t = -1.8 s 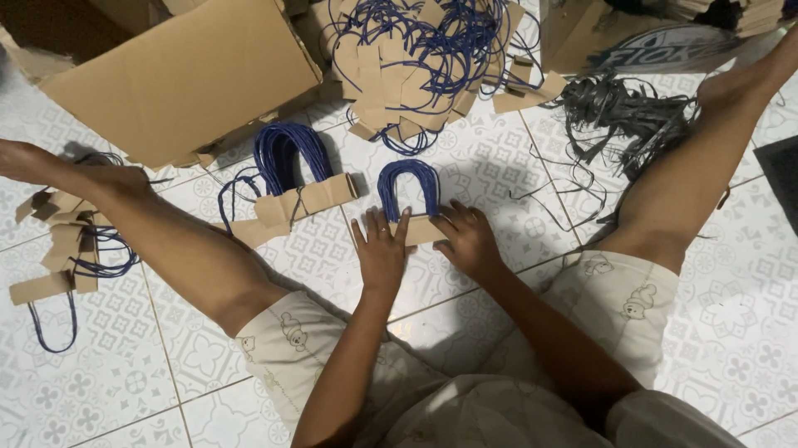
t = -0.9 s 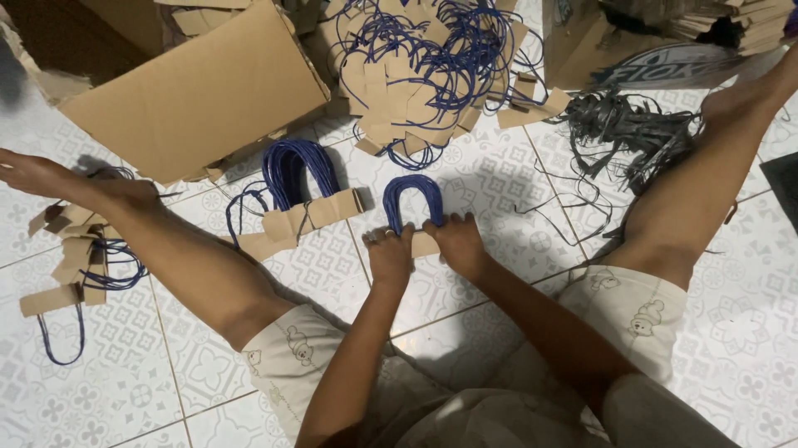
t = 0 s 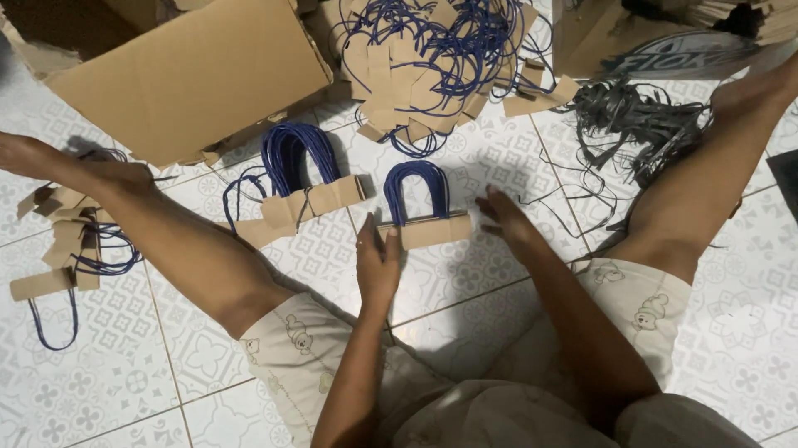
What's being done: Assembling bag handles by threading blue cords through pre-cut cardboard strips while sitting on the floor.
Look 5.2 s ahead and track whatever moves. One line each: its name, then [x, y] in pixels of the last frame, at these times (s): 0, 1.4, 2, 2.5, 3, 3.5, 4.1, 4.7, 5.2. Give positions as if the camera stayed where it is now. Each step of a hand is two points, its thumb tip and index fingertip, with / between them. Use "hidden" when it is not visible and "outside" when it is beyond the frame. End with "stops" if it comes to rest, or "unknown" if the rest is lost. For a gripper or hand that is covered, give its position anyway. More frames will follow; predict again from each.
bunch of blue cord handles with cardboard strips: hidden hidden hidden [410, 87] [407, 81] [408, 78] [455, 158] [427, 237] [426, 249]
left hand: [393, 227]/[369, 213] [409, 258]/[384, 217] [443, 249]/[426, 213] [448, 250]/[431, 213] [474, 265]/[442, 204] [411, 114]/[353, 110] [462, 212]/[437, 180] [397, 227]/[404, 220] [365, 250]/[409, 225]
right hand: [494, 187]/[491, 187] [454, 243]/[449, 217] [462, 187]/[463, 161] [411, 116]/[414, 106] [400, 121]/[422, 90] [421, 111]/[441, 68] [442, 196]/[466, 154] [451, 242]/[444, 220] [450, 258]/[430, 232]

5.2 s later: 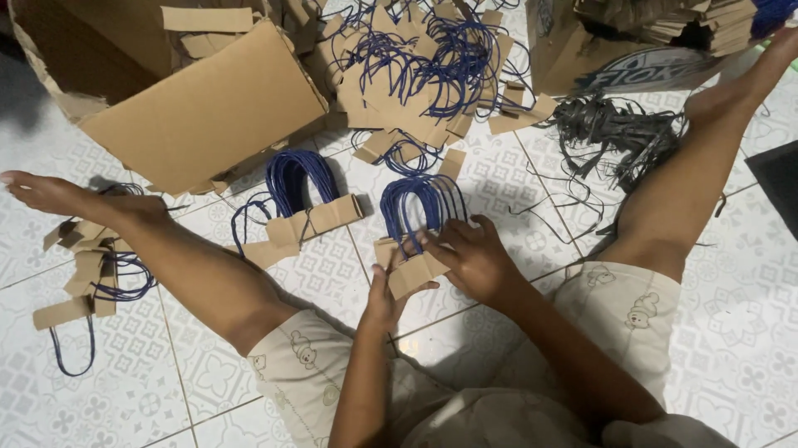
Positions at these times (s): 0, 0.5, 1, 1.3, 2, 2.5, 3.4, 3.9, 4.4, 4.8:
bunch of blue cord handles with cardboard strips: [421, 259] [438, 245] [428, 251] [430, 250] [430, 258] [433, 257] [419, 247] [422, 251] [423, 253] [425, 240]
left hand: [364, 263]/[406, 238] [399, 250]/[406, 240] [357, 255]/[422, 232] [375, 253]/[421, 241] [393, 252]/[418, 249] [431, 264]/[426, 243] [394, 256]/[397, 235] [402, 258]/[394, 244] [400, 259]/[394, 249] [413, 245]/[391, 221]
right hand: [445, 267]/[423, 242] [476, 242]/[479, 195] [461, 233]/[466, 217] [436, 259]/[457, 221] [445, 276]/[437, 247] [441, 275]/[440, 250] [425, 259]/[416, 235] [463, 228]/[480, 197] [444, 278]/[447, 231] [447, 251]/[447, 227]

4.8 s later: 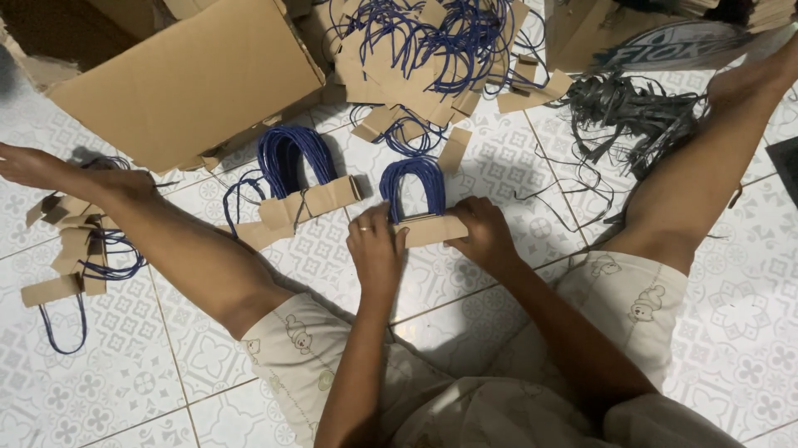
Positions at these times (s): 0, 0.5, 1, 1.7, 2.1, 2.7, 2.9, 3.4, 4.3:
single blue cord handle with cardboard strip: [453, 152] [453, 152] [453, 152] [453, 152] [453, 152] [453, 152] [455, 147] [460, 198] [421, 235]
left hand: [411, 230]/[389, 204] [429, 250]/[420, 212] [433, 247]/[422, 215] [432, 247]/[423, 211] [436, 245]/[421, 222] [433, 225]/[425, 212] [433, 244]/[421, 213] [447, 232]/[402, 197] [400, 245]/[392, 248]
right hand: [446, 237]/[447, 212] [452, 246]/[449, 209] [452, 244]/[444, 215] [442, 253]/[442, 212] [403, 202]/[407, 200] [466, 176]/[439, 146] [445, 175]/[437, 165] [508, 193]/[507, 176] [449, 235]/[452, 220]

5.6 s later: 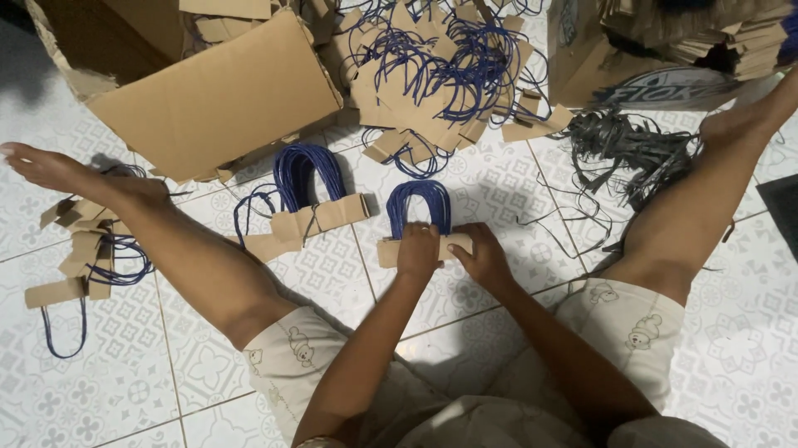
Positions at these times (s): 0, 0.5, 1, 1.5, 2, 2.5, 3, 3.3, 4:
left hand: [440, 265]/[427, 231] [436, 249]/[429, 227] [439, 265]/[434, 234] [442, 263]/[434, 226] [440, 263]/[431, 229] [436, 265]/[427, 229] [433, 267]/[429, 231] [434, 266]/[429, 227] [370, 242]/[363, 237]
right hand: [448, 246]/[456, 229] [428, 197]/[430, 192] [428, 194]/[425, 189] [418, 200]/[412, 173] [454, 264]/[455, 231] [459, 260]/[458, 231] [465, 254]/[459, 236] [458, 258]/[455, 232] [467, 210]/[471, 225]

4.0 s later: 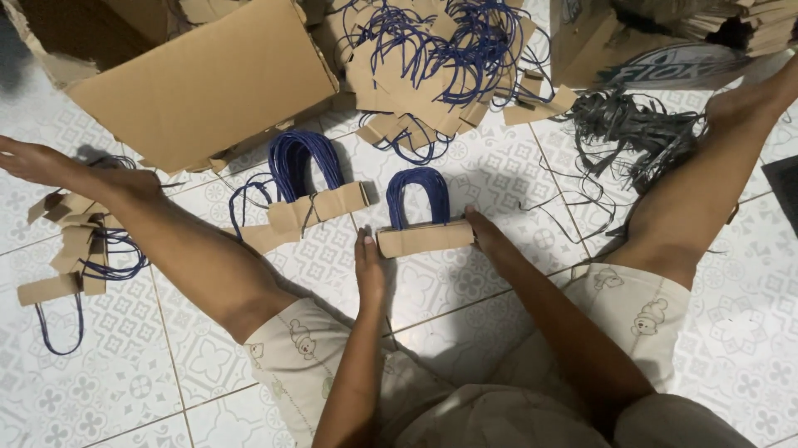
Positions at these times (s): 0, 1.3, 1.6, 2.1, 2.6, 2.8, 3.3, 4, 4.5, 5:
tangled bunch of blue cord handles with cardboard strips: [405, 134] [405, 134] [405, 134] [402, 134] [441, 95] [470, 79] [500, 135] [507, 202] [577, 208] [577, 211]
single blue cord handle with cardboard strip: hidden hidden hidden hidden hidden hidden hidden hidden [450, 165] [464, 141]
left hand: [365, 234]/[358, 228] [415, 271]/[386, 213] [463, 266]/[441, 214] [446, 265]/[434, 215] [448, 264]/[433, 213] [467, 262]/[432, 208] [468, 218]/[401, 164] [422, 244]/[421, 204] [434, 175]/[407, 153] [440, 136]/[418, 121]
right hand: [465, 200]/[469, 214] [451, 262]/[455, 213] [472, 187]/[472, 172] [431, 172]/[418, 155] [481, 80]/[480, 80] [521, 46]/[514, 43] [566, 96]/[558, 96] [589, 172]/[578, 169] [622, 179]/[614, 182] [627, 194]/[616, 195]

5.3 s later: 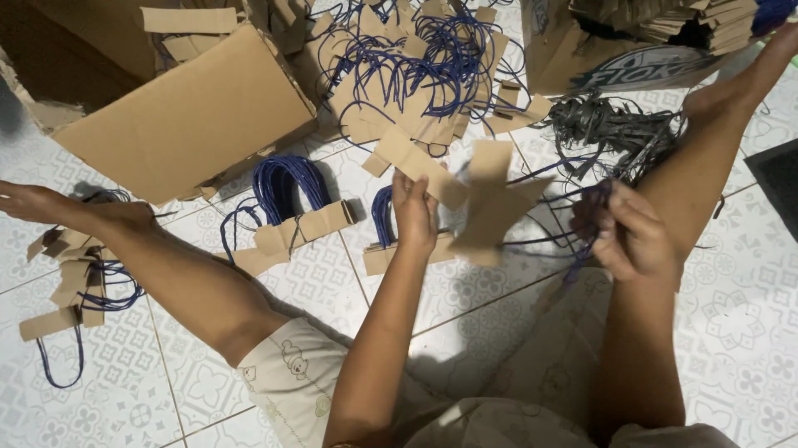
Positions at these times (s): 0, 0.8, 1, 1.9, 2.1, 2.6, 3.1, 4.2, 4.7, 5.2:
tangled bunch of blue cord handles with cardboard strips: [511, 214] [422, 246] [406, 245] [387, 253] [383, 252] [390, 255] [416, 258] [400, 260] [400, 256] [399, 262]
single blue cord handle with cardboard strip: [421, 164] [395, 133] stops
left hand: [424, 181]/[413, 160] [407, 232]/[412, 227] [380, 232]/[405, 228] [400, 245]/[400, 216] [374, 245]/[395, 233] [392, 253]/[399, 250] [404, 311]/[380, 240] [367, 255]/[383, 265] [318, 323]/[329, 241] [367, 256]/[398, 242]
right hand: [616, 202]/[601, 205] [464, 237]/[469, 177] [451, 281]/[444, 232] [426, 277]/[416, 242] [419, 276]/[408, 230] [446, 250]/[454, 202] [462, 250]/[460, 236] [439, 261]/[444, 256] [442, 256]/[444, 245] [439, 235]/[433, 220]

